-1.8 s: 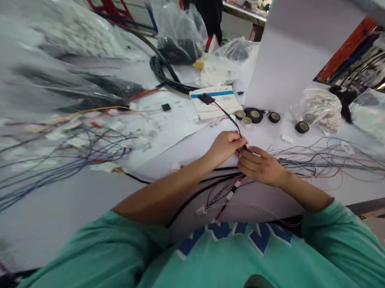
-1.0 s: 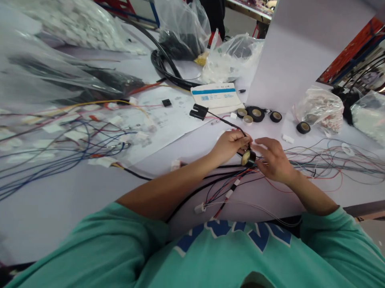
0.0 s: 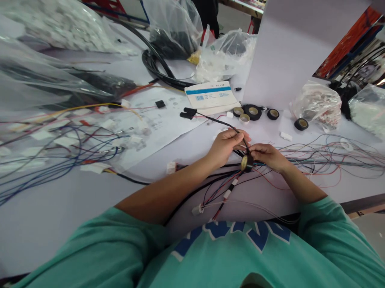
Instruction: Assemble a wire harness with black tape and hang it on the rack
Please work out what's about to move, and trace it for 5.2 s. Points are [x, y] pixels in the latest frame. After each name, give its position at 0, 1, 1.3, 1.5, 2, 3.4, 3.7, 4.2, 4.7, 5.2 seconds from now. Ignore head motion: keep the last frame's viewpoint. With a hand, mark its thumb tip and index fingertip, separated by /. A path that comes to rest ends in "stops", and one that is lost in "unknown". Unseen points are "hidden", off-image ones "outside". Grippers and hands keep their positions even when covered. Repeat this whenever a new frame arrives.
black tape roll: [247, 163] [257, 152] [245, 163] [253, 159] [256, 152] [248, 162] [248, 160] [246, 160] [252, 148] [250, 157]
left hand: [247, 133]/[248, 138] [251, 149]/[251, 155] [253, 148]/[252, 153] [251, 144]/[250, 150] [251, 147]/[250, 152] [252, 152]/[250, 154] [249, 152]/[249, 156] [247, 153]/[249, 157] [244, 162]/[250, 164] [257, 163]/[254, 166]
right hand: [250, 154]/[248, 156] [256, 154]/[250, 150] [250, 153]/[249, 154] [258, 162]/[250, 156] [261, 153]/[255, 151] [255, 159]/[250, 159] [254, 159]/[251, 160] [251, 172]/[244, 171] [254, 155]/[247, 156] [254, 155]/[249, 157]

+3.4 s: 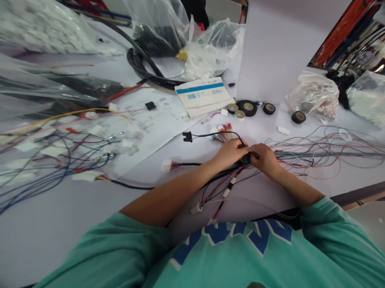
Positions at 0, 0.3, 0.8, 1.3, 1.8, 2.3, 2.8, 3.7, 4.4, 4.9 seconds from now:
multicolored wire harness: [248, 162] [247, 163] [243, 164] [250, 161] [256, 161] [256, 158] [251, 162] [253, 157] [258, 156] [256, 156]
black tape roll: [245, 159] [246, 157] [243, 157] [249, 145] [247, 154] [245, 164] [257, 157] hidden hidden hidden
left hand: [249, 149]/[248, 151] [247, 149]/[247, 152] [245, 150]/[246, 154] [242, 159]/[248, 161] [255, 159]/[252, 162] [252, 154]/[249, 158] [248, 155]/[248, 161] [251, 152]/[251, 154] [251, 153]/[253, 152] [251, 157]/[252, 156]
right hand: [253, 155]/[247, 156] [252, 156]/[249, 156] [249, 169]/[242, 168] [251, 151]/[244, 153] [252, 152]/[246, 154] [268, 151]/[261, 150] [254, 162]/[252, 157] [256, 152]/[256, 154] [268, 150]/[265, 152] [260, 148]/[256, 148]

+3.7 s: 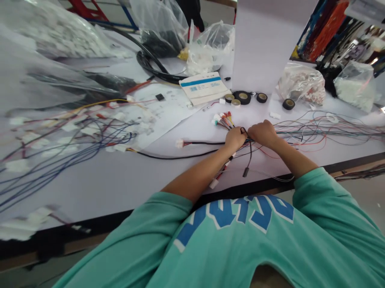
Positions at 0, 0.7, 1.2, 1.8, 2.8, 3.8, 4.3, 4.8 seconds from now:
left hand: [246, 133]/[246, 136] [246, 134]/[248, 135] [246, 137]/[247, 137] [248, 131]/[244, 140] [248, 131]/[249, 134] [208, 158]/[207, 158] [221, 124]/[222, 119] [197, 130]/[197, 132]
right hand: [250, 132]/[251, 136] [260, 129]/[258, 133] [254, 131]/[251, 132] [254, 131]/[250, 133] [253, 130]/[251, 132] [270, 111]/[264, 113] [216, 132]/[224, 126] [231, 138]/[235, 137]

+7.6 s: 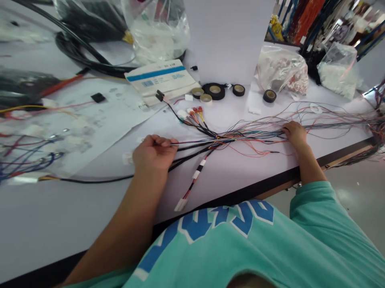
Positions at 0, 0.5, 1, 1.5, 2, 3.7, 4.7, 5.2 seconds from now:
black tape roll: hidden hidden hidden hidden [285, 109] [226, 100] [224, 105] [217, 109]
right hand: [282, 128]/[280, 129] [283, 127]/[281, 126] [277, 134]/[274, 132] [279, 130]/[277, 131] [276, 108]/[272, 104] [219, 89]/[218, 95] [214, 107]/[214, 78] [211, 108]/[209, 108]

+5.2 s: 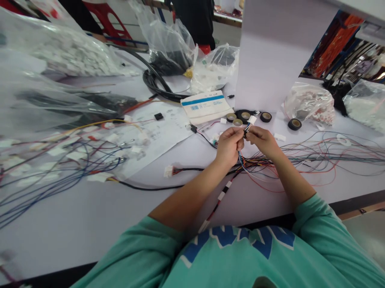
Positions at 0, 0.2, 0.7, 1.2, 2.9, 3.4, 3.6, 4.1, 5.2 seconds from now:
black tape roll: [250, 136] [253, 134] [239, 128] [250, 138] [242, 127] [257, 142] [245, 132] [242, 132] [244, 140]
left hand: [245, 131]/[243, 134] [247, 132]/[244, 131] [249, 138]/[243, 137] [251, 140]/[244, 137] [252, 128]/[245, 131] [257, 146]/[251, 142] [249, 139]/[243, 139] [250, 126]/[248, 134] [243, 136]/[241, 142]

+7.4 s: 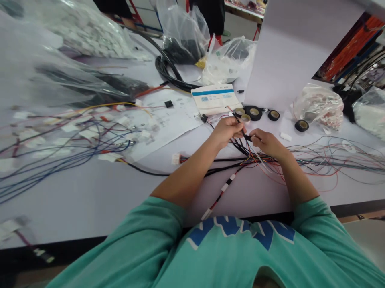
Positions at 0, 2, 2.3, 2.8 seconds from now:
black tape roll: [248, 138] hidden [245, 157] hidden
left hand: [247, 125]/[243, 128] [247, 149]/[249, 153] [250, 141]/[251, 144] [246, 148]/[245, 152]
right hand: [252, 139]/[248, 139] [243, 147]/[240, 146] [250, 149]/[245, 148] [239, 168]/[232, 167]

